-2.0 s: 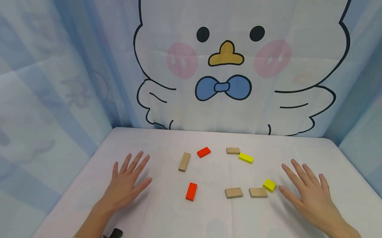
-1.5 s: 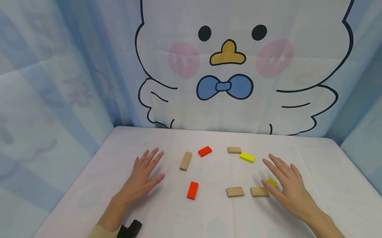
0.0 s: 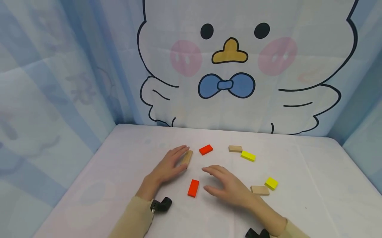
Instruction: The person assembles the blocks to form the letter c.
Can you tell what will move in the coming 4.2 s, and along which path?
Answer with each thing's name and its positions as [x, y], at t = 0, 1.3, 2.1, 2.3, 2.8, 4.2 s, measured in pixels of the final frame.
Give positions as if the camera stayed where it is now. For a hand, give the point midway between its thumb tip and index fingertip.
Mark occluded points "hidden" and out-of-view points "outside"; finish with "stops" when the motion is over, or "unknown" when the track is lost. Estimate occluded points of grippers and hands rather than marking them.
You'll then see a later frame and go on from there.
plain wooden block: [187, 158] [187, 158] [187, 158] [187, 158] [187, 159] [199, 164]
red rectangular block: [193, 188] [197, 189] [203, 187] [203, 187] [207, 186] [209, 185]
right hand: [205, 177] [195, 194] [201, 185] [200, 187] [205, 186] [207, 186]

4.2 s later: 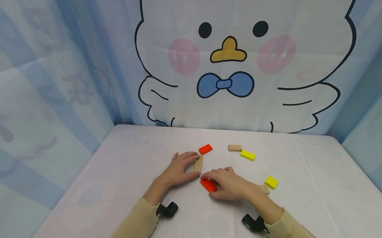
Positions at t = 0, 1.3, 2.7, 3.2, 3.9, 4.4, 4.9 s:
right hand: [206, 186] [210, 183] [206, 184] [206, 184] [206, 184] [206, 184] [210, 177]

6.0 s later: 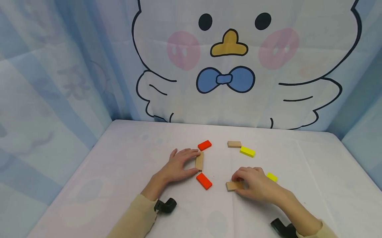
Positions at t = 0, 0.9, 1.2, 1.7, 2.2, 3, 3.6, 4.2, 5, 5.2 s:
plain wooden block: [235, 186] [225, 190] stops
right hand: [234, 186] [226, 191] [224, 192] [223, 193] [224, 193] [234, 186] [228, 195] [237, 187] [255, 187] [252, 186]

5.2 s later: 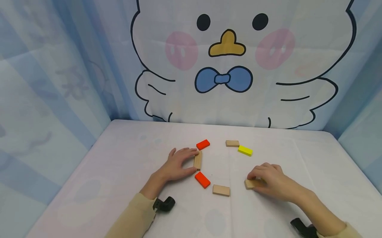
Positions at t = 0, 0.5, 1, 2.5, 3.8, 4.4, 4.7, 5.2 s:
plain wooden block: [252, 184] [241, 188] stops
yellow square block: [270, 176] [270, 176] [270, 176] [270, 176] [268, 177] [257, 175] [250, 175] [248, 176]
right hand: [250, 185] [240, 189] [238, 189] [238, 189] [265, 178] [254, 175] [248, 176] [246, 177]

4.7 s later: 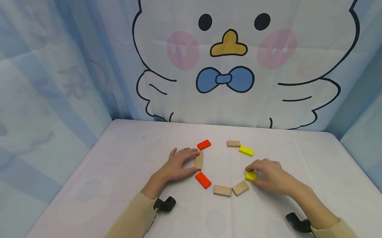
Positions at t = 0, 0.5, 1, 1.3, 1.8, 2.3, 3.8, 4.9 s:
right hand: [249, 177] [247, 178] [246, 178] [246, 177] [249, 169] [242, 156] [205, 145] [206, 146]

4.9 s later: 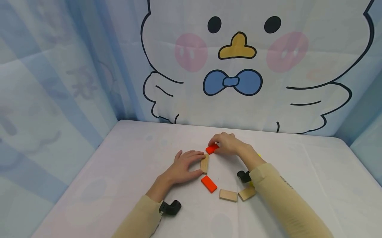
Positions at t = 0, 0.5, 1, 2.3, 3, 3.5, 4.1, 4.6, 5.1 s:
plain wooden block: hidden hidden hidden [236, 147] [227, 147] stops
right hand: [212, 149] [212, 149] [217, 144] [235, 147] [226, 148] [225, 147] [225, 148] [226, 146] [229, 147]

